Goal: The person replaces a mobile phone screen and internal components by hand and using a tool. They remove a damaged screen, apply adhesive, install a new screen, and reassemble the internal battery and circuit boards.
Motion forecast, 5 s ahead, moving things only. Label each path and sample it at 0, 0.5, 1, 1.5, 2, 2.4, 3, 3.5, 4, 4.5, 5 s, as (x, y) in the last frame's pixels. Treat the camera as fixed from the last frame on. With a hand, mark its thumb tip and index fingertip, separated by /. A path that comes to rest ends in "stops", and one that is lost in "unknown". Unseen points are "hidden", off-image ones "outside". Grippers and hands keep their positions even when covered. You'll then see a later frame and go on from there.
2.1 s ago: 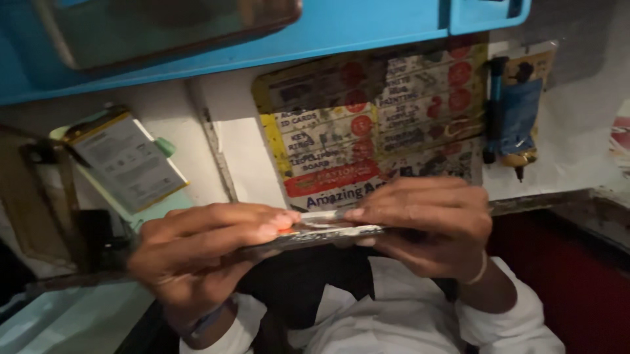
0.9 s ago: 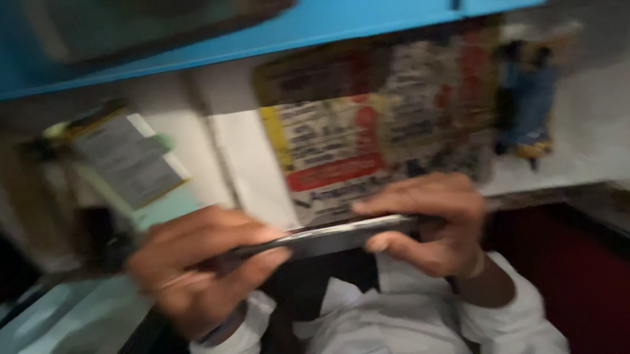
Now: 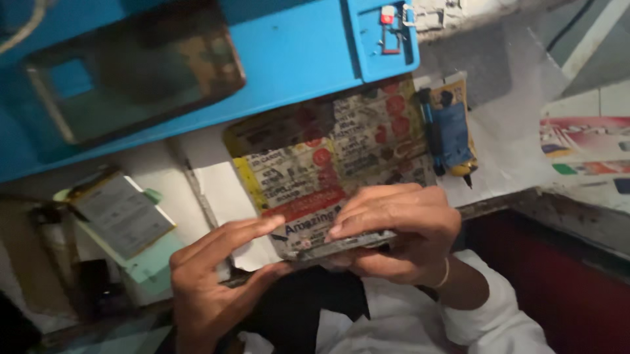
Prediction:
opened smartphone with black screen: (320, 253) (309, 270) (306, 276) (306, 279) (307, 279) (294, 272) (306, 278) (307, 278) (355, 260) (316, 286) (289, 228)
left hand: (288, 260)/(273, 225) (289, 273)/(278, 251) (273, 262)/(263, 243) (269, 262)/(260, 247) (267, 258)/(263, 249) (281, 257)/(262, 238) (283, 261)/(265, 239) (295, 262)/(286, 236) (296, 313)/(255, 243) (283, 264)/(303, 245) (283, 226)/(278, 209)
right hand: (346, 248)/(341, 220) (314, 253)/(315, 232) (298, 256)/(297, 237) (311, 249)/(312, 252) (310, 248)/(319, 254) (304, 258)/(311, 255) (314, 261)/(312, 254) (309, 263)/(311, 259) (365, 260)/(365, 242) outside (319, 307)/(331, 218)

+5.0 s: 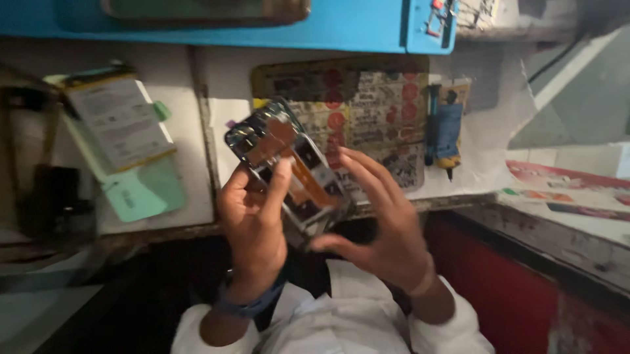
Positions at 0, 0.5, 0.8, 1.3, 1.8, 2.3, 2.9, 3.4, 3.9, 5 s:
opened smartphone with black screen: (290, 172) (329, 142) (332, 154) (346, 186) (326, 167) (340, 153) (323, 161) (316, 180) (310, 205) (287, 161)
left hand: (286, 168)/(282, 153) (280, 163)/(280, 139) (323, 179)/(307, 160) (324, 162)/(297, 113) (324, 144)/(295, 95) (341, 148)/(350, 132) (340, 166)/(354, 154) (319, 162)/(309, 136) (322, 194)/(306, 149) (294, 175)/(299, 171)
right hand: (310, 249)/(344, 158) (350, 178)/(358, 111) (327, 181)/(361, 122) (372, 237)/(356, 172) (335, 202)/(327, 174) (326, 205)/(320, 184) (329, 209)/(320, 180) (335, 211)/(323, 185) (325, 237)/(321, 208) (318, 158)/(323, 139)

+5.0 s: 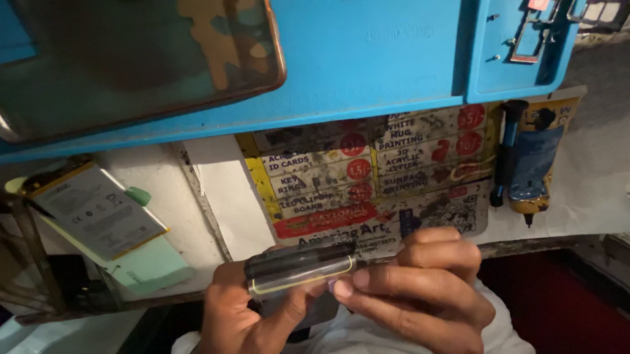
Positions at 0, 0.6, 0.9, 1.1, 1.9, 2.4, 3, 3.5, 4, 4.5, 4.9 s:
opened smartphone with black screen: (298, 282) (298, 281) (300, 281) (298, 287) (304, 299) (317, 321) (323, 313) (331, 311) (326, 313) (325, 303) (324, 307)
left hand: (311, 284)/(319, 262) (310, 287)/(314, 271) (313, 288)/(319, 261) (320, 291)/(323, 260) (326, 302)/(318, 267) (337, 320)/(331, 280) (343, 333)/(339, 284) (342, 332)/(338, 283) (343, 320)/(334, 286) (344, 321)/(340, 286) (344, 330)/(348, 272)
right hand: (337, 302)/(341, 285) (339, 292)/(345, 283) (341, 296)/(347, 286) (346, 309)/(343, 297) (340, 301)/(349, 302) (355, 335)/(334, 302) (343, 328)/(331, 308) (357, 344)/(334, 307) (343, 335)/(329, 310) (342, 318)/(322, 281) (340, 314)/(329, 287)

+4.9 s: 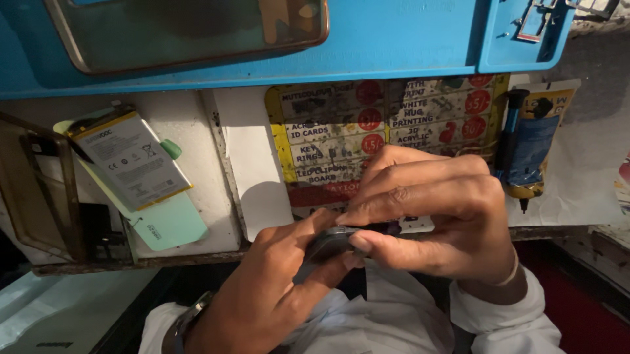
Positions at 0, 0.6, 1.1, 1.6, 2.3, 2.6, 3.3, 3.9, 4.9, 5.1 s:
opened smartphone with black screen: (341, 241) (293, 233) (353, 225) (366, 213) (368, 202) (372, 191) (367, 187) (366, 177) (368, 170) (368, 171)
left hand: (357, 266)/(362, 219) (296, 226)/(312, 213) (324, 263)/(273, 162) (299, 223)/(296, 190) (306, 215)/(291, 192) (355, 217)/(338, 205) (372, 222)/(363, 218) (336, 212)/(339, 200) (341, 204)/(340, 190) (341, 205)/(339, 187)
right hand: (357, 241)/(349, 216) (358, 259)/(357, 208) (436, 230)/(451, 231) (400, 236)/(396, 229) (403, 233)/(390, 219) (400, 224)/(394, 214) (363, 217)/(377, 208) (370, 203)/(363, 197) (363, 199)/(356, 190) (363, 200)/(358, 192)

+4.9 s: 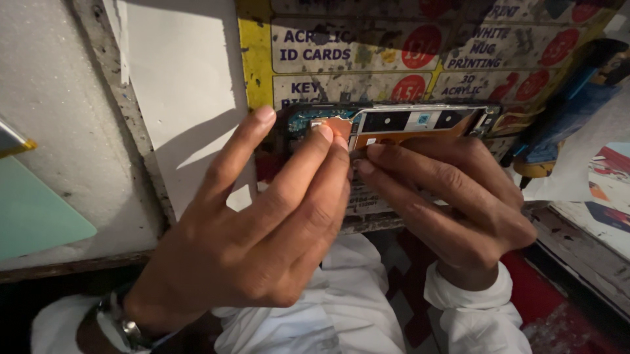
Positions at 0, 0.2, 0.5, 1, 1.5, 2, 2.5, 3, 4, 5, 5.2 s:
opened smartphone with black screen: (389, 136) (390, 136) (390, 138) (395, 139) (395, 201) stops
grey phone battery with yellow edges: (10, 140) (10, 140) (10, 140) (10, 140) (10, 140) outside (378, 307) (622, 261) (561, 272) (428, 213) (430, 213)
left hand: (338, 184)/(336, 160) (339, 184)/(336, 154) (336, 183)/(335, 153) (333, 186)/(337, 164) (301, 246)/(297, 212) unknown
right hand: (366, 174)/(363, 163) (364, 176)/(364, 166) (369, 187)/(369, 167) (366, 175)/(374, 164) (369, 224)/(386, 227) (377, 268)/(386, 275) outside/(385, 302) (578, 308)/outside (488, 280)/outside (414, 235)/(436, 180) (414, 233)/(435, 184)

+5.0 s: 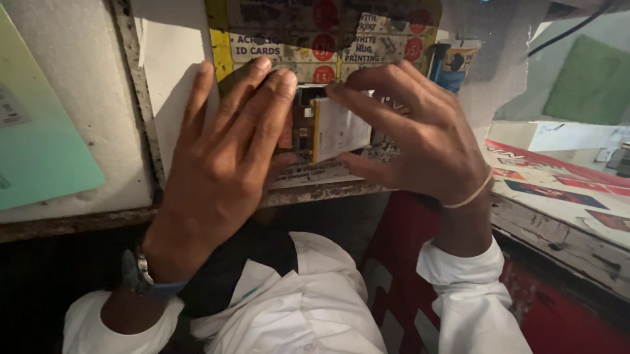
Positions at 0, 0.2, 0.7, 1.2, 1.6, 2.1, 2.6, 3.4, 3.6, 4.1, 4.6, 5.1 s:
left hand: (297, 148)/(291, 82) (298, 157)/(282, 77) (296, 156)/(278, 75) (294, 160)/(278, 75) (292, 164)/(281, 83) (295, 163)/(288, 120) (284, 151)/(292, 130) (278, 156)/(276, 154) (278, 154)/(280, 144) (280, 150)/(284, 131) (287, 147)/(290, 111) (291, 144)/(291, 111)
right hand: (346, 156)/(333, 89) (345, 155)/(334, 92) (343, 154)/(338, 94) (338, 151)/(328, 114) (326, 154)/(322, 124) (331, 150)/(325, 134) (330, 146)/(325, 132) (307, 108)/(308, 93) (307, 101)/(300, 93) (315, 118)/(310, 105) (322, 119)/(310, 100) (320, 113)/(310, 98)

